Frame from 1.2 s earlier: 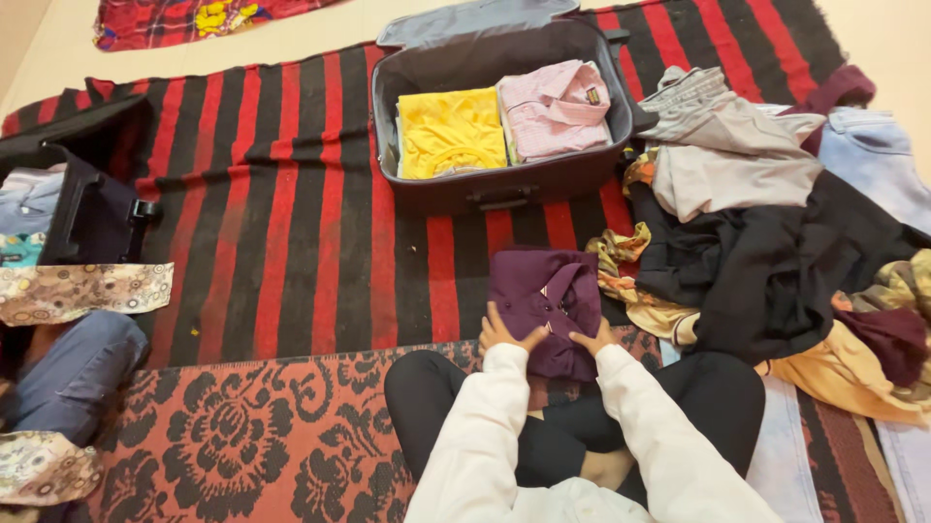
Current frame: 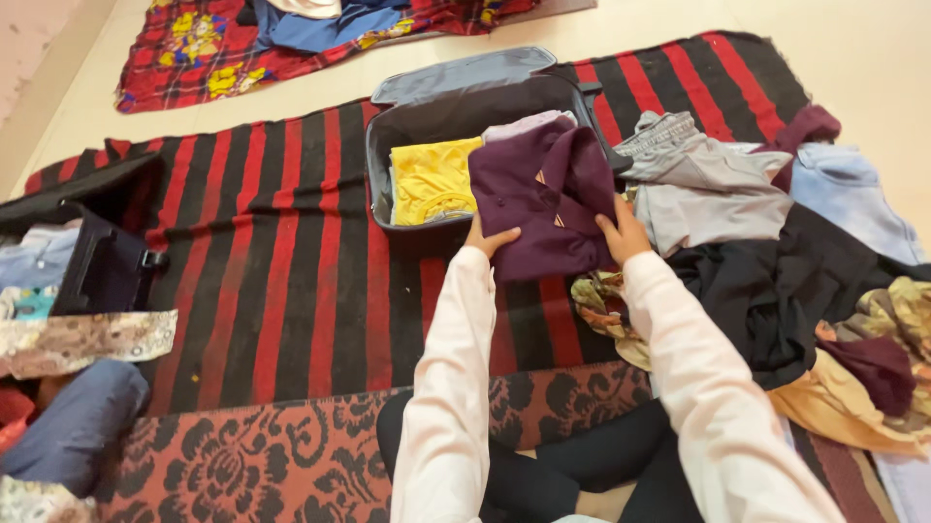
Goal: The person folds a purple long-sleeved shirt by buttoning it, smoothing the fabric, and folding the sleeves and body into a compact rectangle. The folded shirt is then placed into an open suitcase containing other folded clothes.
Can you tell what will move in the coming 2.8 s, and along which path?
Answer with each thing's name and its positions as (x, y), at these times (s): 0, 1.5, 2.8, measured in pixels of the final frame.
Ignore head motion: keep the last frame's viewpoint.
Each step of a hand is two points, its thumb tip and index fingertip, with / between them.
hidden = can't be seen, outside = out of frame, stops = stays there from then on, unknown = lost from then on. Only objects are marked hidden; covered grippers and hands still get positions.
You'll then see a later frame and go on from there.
folded purple shirt: (543, 200) (539, 159) (535, 163)
left hand: (519, 230)/(495, 198) (529, 205)/(514, 183) (520, 266)/(505, 223)
right hand: (599, 218)/(612, 193) (575, 199)/(559, 177) (702, 326)/(713, 277)

